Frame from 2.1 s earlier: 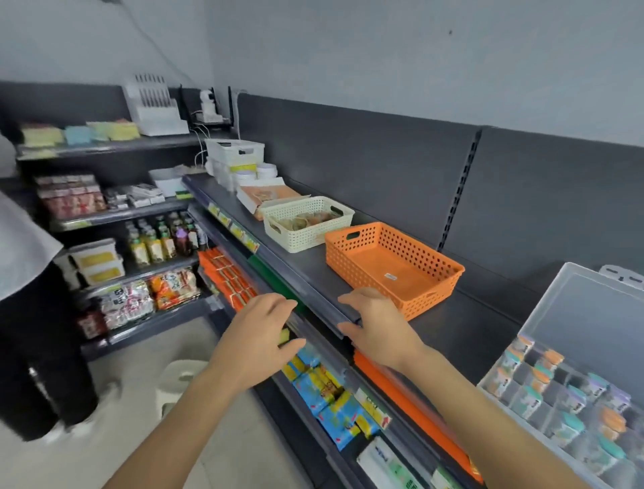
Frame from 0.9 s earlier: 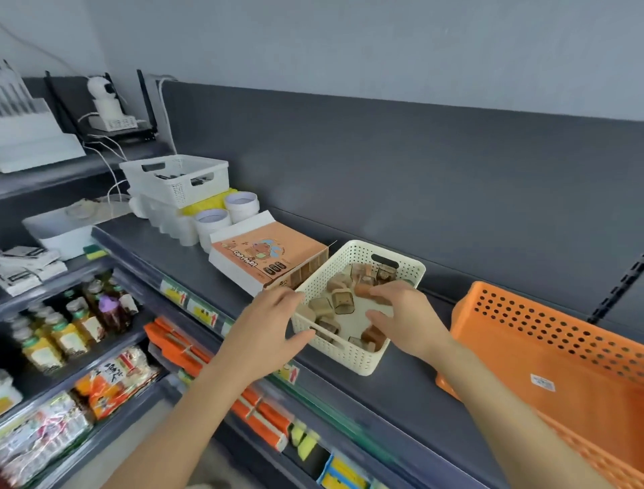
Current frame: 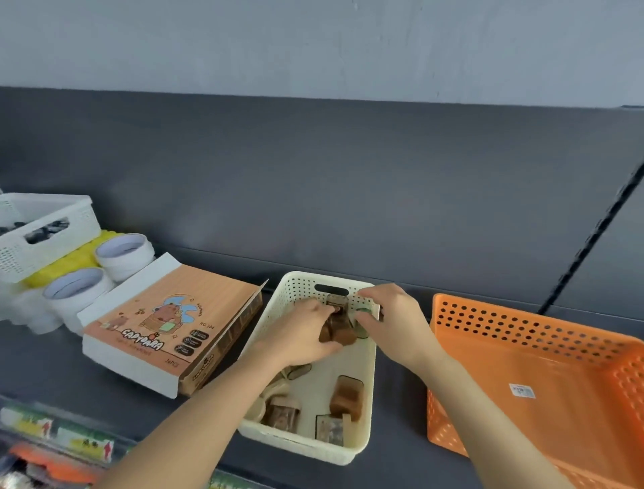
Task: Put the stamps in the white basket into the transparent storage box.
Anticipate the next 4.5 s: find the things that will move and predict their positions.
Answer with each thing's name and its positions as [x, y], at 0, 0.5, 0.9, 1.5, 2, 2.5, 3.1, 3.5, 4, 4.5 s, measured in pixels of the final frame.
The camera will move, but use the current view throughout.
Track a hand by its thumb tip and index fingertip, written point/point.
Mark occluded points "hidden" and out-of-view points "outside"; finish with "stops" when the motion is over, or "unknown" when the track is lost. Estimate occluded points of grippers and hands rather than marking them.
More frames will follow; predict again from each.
brown stamp: [342, 331] [343, 334] [301, 290] [233, 287] [229, 287] [254, 277] [472, 359] outside hidden hidden
brown stamp: hidden hidden [295, 296] [233, 327] [230, 330] [263, 324] [448, 410] outside hidden hidden
tan stamp: hidden [282, 332] [282, 332] [282, 332] [289, 324] [325, 296] [597, 445] outside hidden hidden
olive-beige stamp: [297, 370] [297, 370] [297, 370] hidden hidden [319, 340] outside outside hidden hidden
left hand: [344, 343]/[332, 304] [352, 343]/[337, 316] [320, 301]/[306, 286] [258, 289]/[252, 285] [250, 286]/[245, 280] [276, 275]/[278, 275] [491, 357]/[480, 359] outside unknown
right hand: [360, 309]/[356, 288] [367, 308]/[365, 287] [347, 311]/[346, 292] [270, 343]/[291, 317] [283, 328]/[301, 319] [321, 295]/[316, 309] [576, 439]/[544, 439] outside unknown

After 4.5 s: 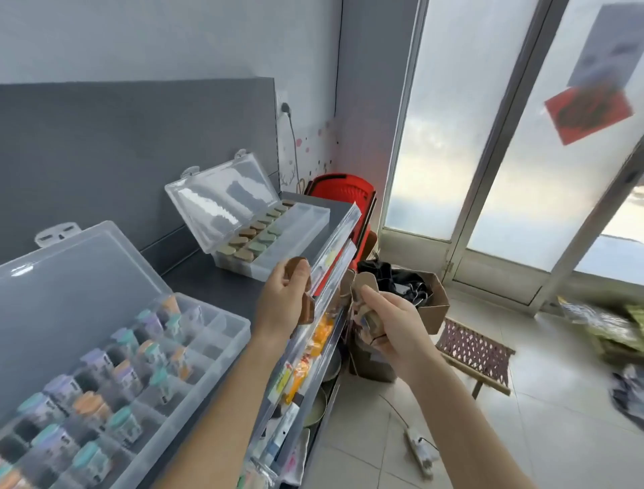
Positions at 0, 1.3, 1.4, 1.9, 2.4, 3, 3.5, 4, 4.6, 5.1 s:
brown stamp: [295, 268] [271, 207] [268, 206] [279, 207] [280, 216] [281, 221] stops
brown stamp: [306, 310] [293, 220] [287, 220] [283, 222] hidden hidden [285, 215] [281, 197] [296, 189] [299, 201]
tan stamp: [364, 287] [326, 191] [322, 187] [307, 183] [300, 182] [299, 196] [297, 205] [303, 199] stops
olive-beige stamp: [370, 323] [338, 206] [333, 202] [319, 195] [315, 194] hidden hidden [313, 186] stops
left hand: [301, 258]/[303, 264] [287, 194]/[272, 204] [282, 196]/[271, 205] [285, 203]/[281, 206] [290, 214]/[281, 214] [293, 214]/[279, 218] [277, 192]/[276, 209] [269, 185]/[282, 194] [308, 193]/[292, 189] [310, 206]/[295, 199]
right hand: [361, 288]/[353, 302] [322, 198]/[317, 206] [317, 194]/[313, 202] [301, 191]/[294, 186] [294, 194]/[288, 190] [293, 208]/[283, 201] [289, 214]/[285, 216] [297, 189]/[294, 194] [304, 178]/[299, 186] [308, 185]/[302, 184]

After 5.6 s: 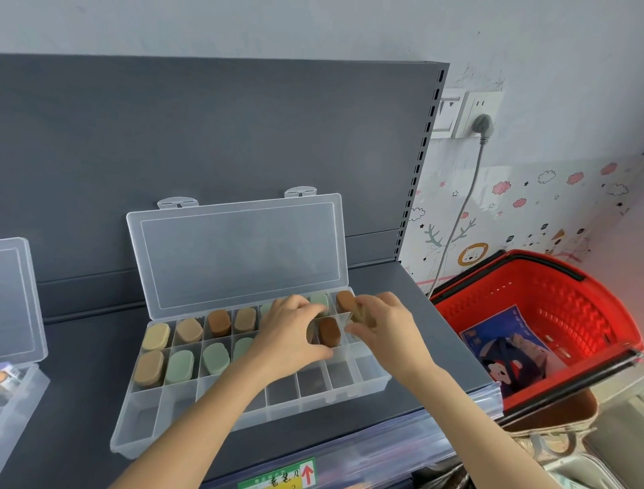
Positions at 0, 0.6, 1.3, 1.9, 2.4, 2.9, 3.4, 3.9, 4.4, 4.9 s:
olive-beige stamp: [361, 316] [357, 326] [354, 334] hidden hidden hidden hidden hidden hidden hidden
left hand: [335, 344]/[327, 299] [313, 335]/[306, 297] [186, 367]/[155, 316] outside unknown
right hand: [349, 319]/[350, 298] [341, 326]/[345, 303] [219, 371]/[214, 323] outside unknown

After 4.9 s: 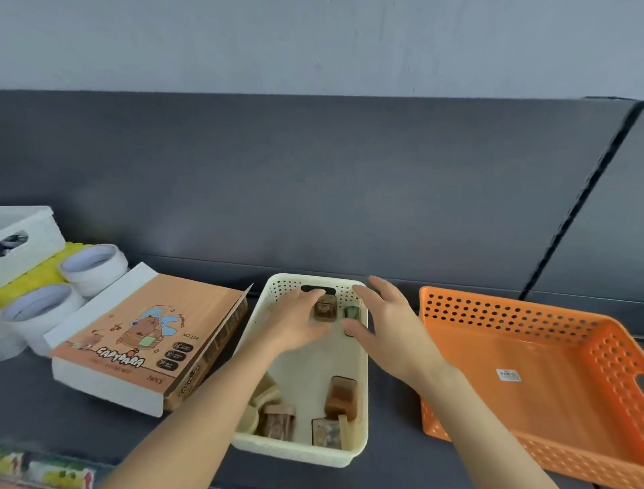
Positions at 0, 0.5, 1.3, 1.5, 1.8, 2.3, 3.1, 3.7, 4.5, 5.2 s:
tan stamp: [325, 308] [326, 311] [268, 291] [249, 305] [239, 312] [243, 307] [251, 305] [251, 309] [277, 288] [486, 342]
brown stamp: hidden hidden hidden hidden hidden [232, 349] [238, 349] [238, 351] [269, 331] [472, 397]
tan stamp: [278, 421] [278, 421] [278, 421] [278, 421] [280, 413] [283, 413] [283, 413] [286, 399] [347, 280] [622, 393]
olive-beige stamp: [265, 391] [265, 391] [265, 391] [265, 391] [265, 391] [266, 378] [297, 349] [320, 339] [351, 325] [619, 468]
left hand: [334, 321]/[322, 289] [336, 325]/[320, 300] [281, 297]/[269, 280] [258, 308]/[250, 290] [246, 315]/[240, 296] [250, 309]/[243, 292] [258, 308]/[249, 290] [256, 311]/[248, 291] [280, 284]/[281, 281] [501, 336]/[500, 345]
right hand: [344, 317]/[354, 280] [354, 313]/[365, 278] [296, 343]/[301, 306] [264, 384]/[263, 341] [270, 386]/[271, 343] [276, 384]/[271, 362] [268, 341]/[279, 331] [278, 401]/[309, 390] [353, 284]/[342, 290] [643, 418]/[588, 399]

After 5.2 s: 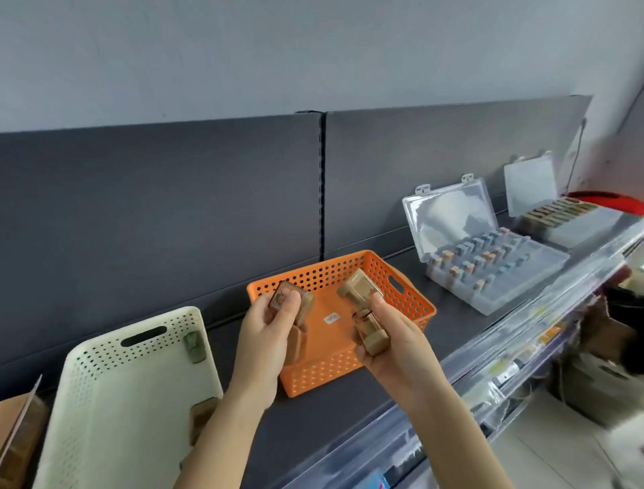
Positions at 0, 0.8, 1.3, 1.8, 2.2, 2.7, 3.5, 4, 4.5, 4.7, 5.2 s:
tan stamp: [291, 300] [572, 287] [596, 245] [572, 221] [573, 212] [557, 209] [557, 215] [561, 227] [560, 231] stops
brown stamp: [294, 344] [593, 313] [607, 260] [586, 230] [595, 222] [580, 220] hidden hidden hidden hidden [567, 206]
tan stamp: [359, 289] outside outside [631, 217] [618, 200] [603, 194] [592, 192] [587, 196] stops
olive-beige stamp: [371, 332] outside outside outside outside [635, 201] [623, 198] [625, 199] [625, 200] [623, 201] [617, 201]
left hand: [296, 291]/[301, 298] [582, 274]/[581, 273] [597, 232]/[599, 241] [574, 214]/[585, 218] [596, 203]/[579, 209] [572, 203]/[566, 201] [579, 208]/[562, 209] [582, 222]/[567, 218] [579, 226]/[562, 221] [568, 193]/[557, 206] [574, 206]/[563, 201]
right hand: [369, 297]/[350, 303] outside/[643, 304] outside [636, 218]/[626, 222] [623, 203]/[616, 207] [607, 196]/[600, 201] [597, 194]/[589, 199] [590, 198]/[590, 202] stops

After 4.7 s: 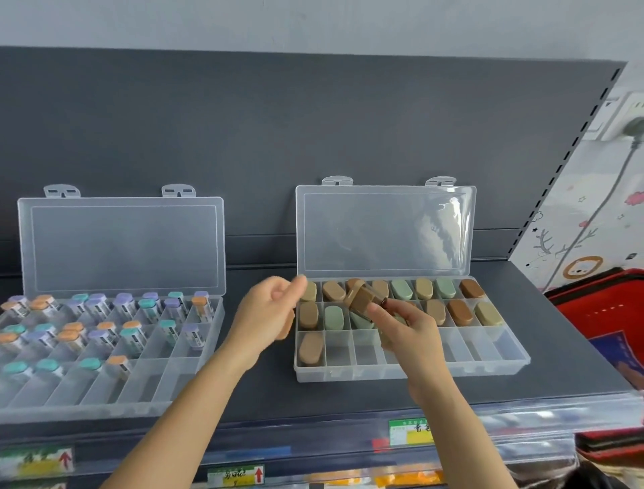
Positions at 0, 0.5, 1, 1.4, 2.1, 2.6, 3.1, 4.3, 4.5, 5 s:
brown stamp: hidden [296, 298] [338, 325] [329, 332] [328, 332] [336, 347] [337, 348] [337, 348] [337, 348] hidden
tan stamp: [363, 299] [369, 301] [374, 313] [365, 320] [366, 348] [366, 348] [366, 348] [366, 348] [366, 348] hidden
olive-beige stamp: [387, 340] [397, 334] [407, 328] [401, 327] [393, 326] [407, 327] [399, 345] [397, 348] [397, 348] hidden
left hand: [304, 273]/[300, 291] [315, 303]/[316, 285] [360, 347]/[352, 311] [352, 355]/[339, 317] [348, 354]/[339, 315] [350, 362]/[346, 320] [356, 357]/[350, 317] [237, 386]/[218, 325] [97, 455]/[99, 365] outside
right hand: [370, 301]/[368, 307] [374, 302]/[372, 305] [376, 317]/[387, 303] [363, 329]/[377, 318] [387, 330]/[376, 308] [386, 328]/[394, 314] [379, 360]/[386, 331] [272, 378]/[264, 317] [157, 423]/[155, 350] outside

